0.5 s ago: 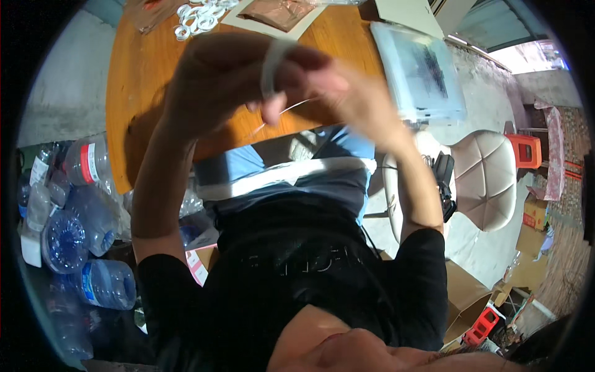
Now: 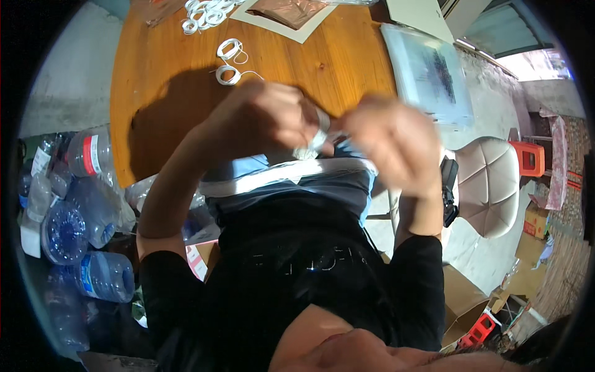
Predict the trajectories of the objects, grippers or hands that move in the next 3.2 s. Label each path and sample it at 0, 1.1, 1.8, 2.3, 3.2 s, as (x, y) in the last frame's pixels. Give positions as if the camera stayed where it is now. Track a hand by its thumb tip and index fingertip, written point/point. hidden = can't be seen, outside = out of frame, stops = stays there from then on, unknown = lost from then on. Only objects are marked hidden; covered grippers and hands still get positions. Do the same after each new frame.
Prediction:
coiled white cord: (316, 137) (290, 77) (274, 77) (274, 80) (275, 59)
left hand: (312, 148)/(326, 137) (284, 87)/(285, 84) (268, 91)/(263, 85) (278, 92)/(282, 71) (324, 169)/(330, 152)
right hand: (335, 131)/(334, 124) (329, 121)/(329, 109) (319, 147)/(319, 137) (339, 148)/(338, 142) (339, 182)/(337, 176)

